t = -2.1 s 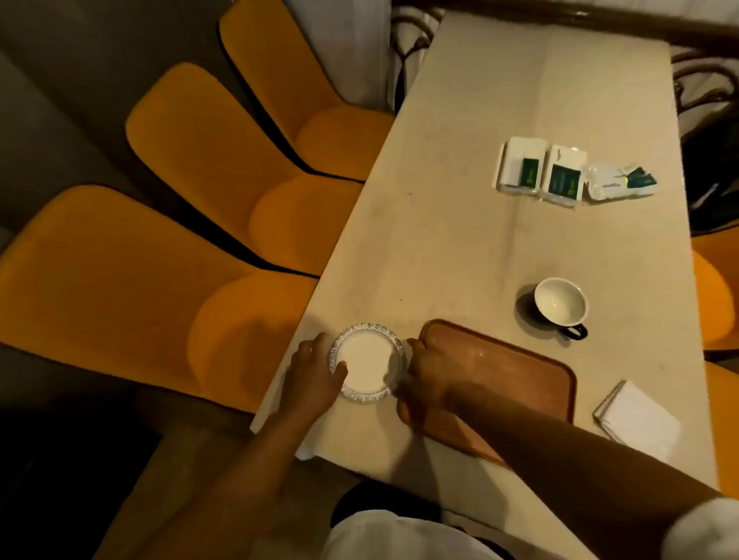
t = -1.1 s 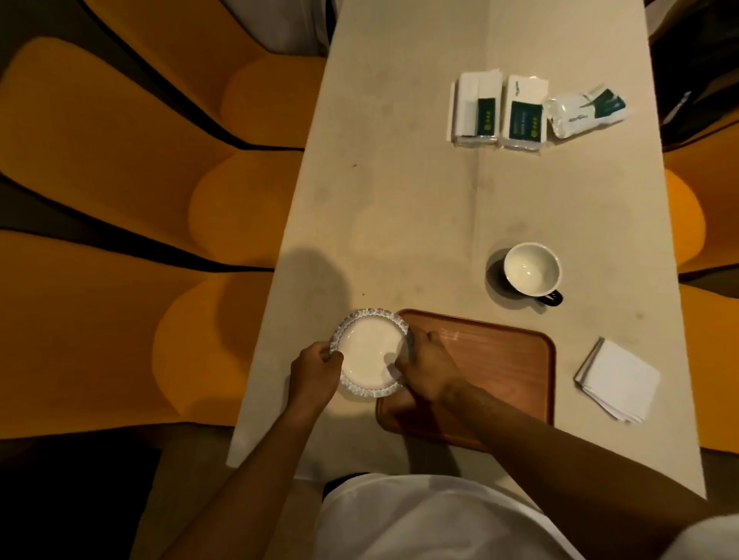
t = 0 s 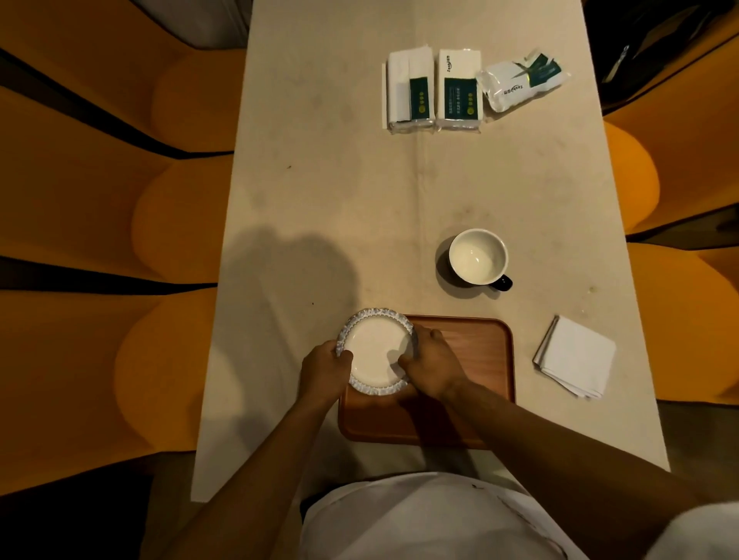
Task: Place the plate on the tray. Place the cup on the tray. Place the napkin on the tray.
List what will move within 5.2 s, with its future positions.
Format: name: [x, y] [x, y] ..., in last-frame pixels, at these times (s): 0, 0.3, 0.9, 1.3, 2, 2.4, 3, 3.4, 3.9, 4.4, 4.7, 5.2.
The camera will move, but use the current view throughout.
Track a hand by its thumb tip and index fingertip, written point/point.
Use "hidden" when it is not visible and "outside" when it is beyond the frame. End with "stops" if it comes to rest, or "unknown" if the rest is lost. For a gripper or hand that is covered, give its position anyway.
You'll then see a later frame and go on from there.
dark cup with white interior: [478, 259] [478, 259] [478, 259] [478, 259] [479, 259] [486, 307] [481, 339] [480, 338] [484, 339] stops
white folded napkins: [576, 357] [576, 357] [576, 357] [576, 357] [576, 357] [576, 357] [576, 357] [576, 357] [576, 357] [576, 356] [571, 359] [606, 352]
left hand: [346, 353]/[350, 357] [345, 353]/[350, 362] [346, 342]/[333, 328] [439, 263]/[429, 251] [464, 248]/[468, 240] [467, 309]/[467, 291] [466, 345]/[468, 333] [465, 336]/[462, 332] [464, 327]/[455, 313] [571, 332]/[567, 307] [569, 335]/[559, 319] [604, 325]/[598, 316]
right hand: [400, 355]/[411, 325] [402, 354]/[410, 326] [414, 347]/[423, 320] [493, 282]/[519, 265] [491, 274]/[508, 254] [515, 326]/[516, 292] [513, 353]/[507, 318] [517, 345]/[507, 313] [540, 340]/[546, 323] [592, 369]/[610, 374] [591, 366]/[604, 371] [620, 363]/[616, 354]

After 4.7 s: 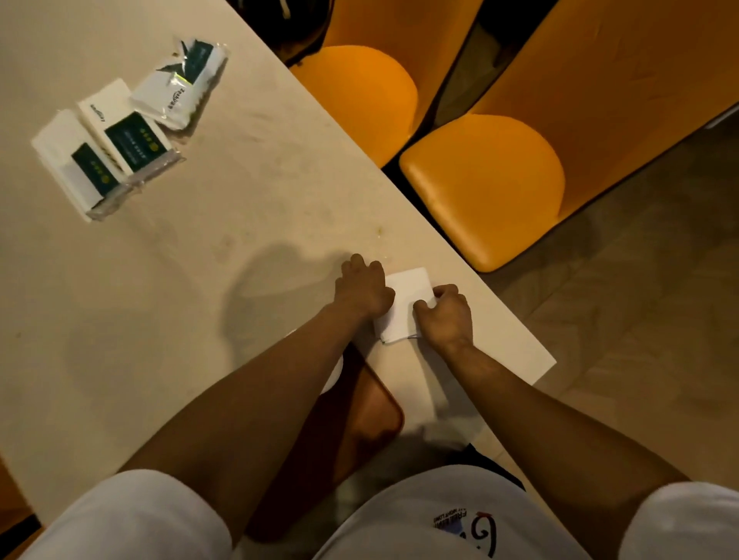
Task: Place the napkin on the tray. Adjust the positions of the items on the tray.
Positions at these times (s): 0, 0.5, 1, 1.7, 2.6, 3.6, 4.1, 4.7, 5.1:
white plate with patterned rim: [233, 442] [233, 442] [233, 442] [233, 442] [233, 442] [232, 445] [233, 451] [261, 489] [265, 495]
white folded napkins: [405, 305] [398, 300] [348, 425] [353, 417] stops
left hand: [385, 289]/[373, 278] [373, 285]/[369, 276] [315, 442]/[307, 428] [338, 448]/[327, 427] [338, 453]/[317, 407] [198, 491]/[191, 473] [204, 498]/[201, 480] [232, 534]/[227, 517] [238, 537]/[233, 521]
right hand: [419, 303]/[436, 294] [414, 302]/[410, 293] [376, 413]/[368, 416] [374, 400]/[376, 394] [385, 409]/[376, 387] [268, 434]/[257, 405] [272, 432]/[264, 415] [296, 469]/[292, 448] [305, 481]/[297, 452]

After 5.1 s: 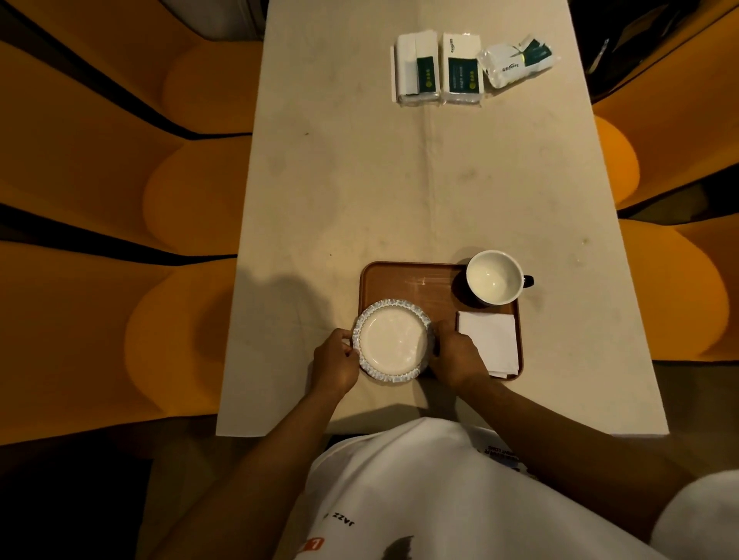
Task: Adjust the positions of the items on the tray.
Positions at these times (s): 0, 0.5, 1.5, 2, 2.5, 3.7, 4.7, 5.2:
dark cup with white interior: [494, 278] [494, 278] [484, 278] [439, 276] stops
left hand: [355, 353]/[356, 341] [396, 310]/[398, 307] [460, 279]/[457, 267] [413, 283]/[414, 268] [412, 284]/[411, 268] [472, 344]/[464, 323] [463, 371]/[474, 336] [465, 364]/[470, 338]
right hand: [426, 354]/[431, 333] [479, 312]/[486, 295] [516, 290]/[512, 266] [467, 283]/[460, 264] [463, 281]/[458, 263] [518, 360]/[513, 360] [496, 351]/[505, 323] [487, 364]/[499, 328]

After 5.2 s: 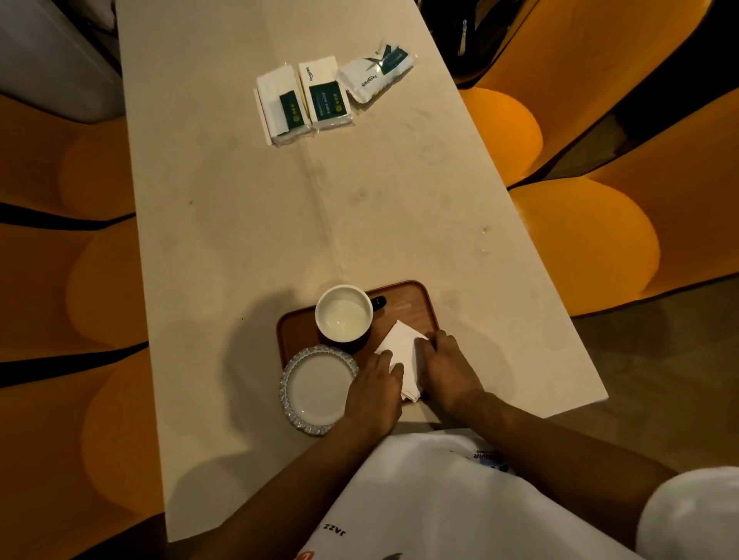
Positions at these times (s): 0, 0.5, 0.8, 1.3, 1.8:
left hand: [397, 391]/[397, 362] [397, 391]/[394, 361] [370, 392]/[366, 363] [357, 418]/[329, 384] [354, 411]/[334, 392]
right hand: [418, 385]/[421, 344] [418, 388]/[422, 350] [408, 397]/[416, 358] [391, 407]/[396, 358] [398, 410]/[406, 367]

